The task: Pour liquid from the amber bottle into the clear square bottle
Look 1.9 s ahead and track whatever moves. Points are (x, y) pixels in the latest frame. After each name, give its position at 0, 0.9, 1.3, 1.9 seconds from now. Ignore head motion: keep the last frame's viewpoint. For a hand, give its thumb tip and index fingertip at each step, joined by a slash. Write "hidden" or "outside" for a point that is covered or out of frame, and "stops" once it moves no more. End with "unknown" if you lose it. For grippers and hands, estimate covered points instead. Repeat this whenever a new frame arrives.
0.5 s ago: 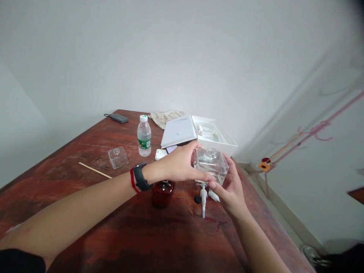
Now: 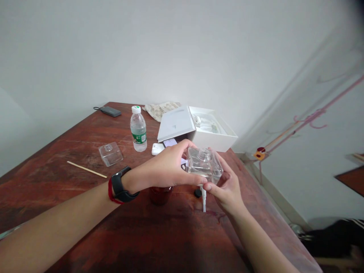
round amber bottle: (160, 192) (160, 192) (161, 183) (159, 177)
left hand: (209, 186)/(200, 157) (149, 209)/(174, 177) (152, 207)/(170, 175) (156, 196)/(169, 170)
right hand: (204, 186)/(207, 151) (207, 172)/(208, 153) stops

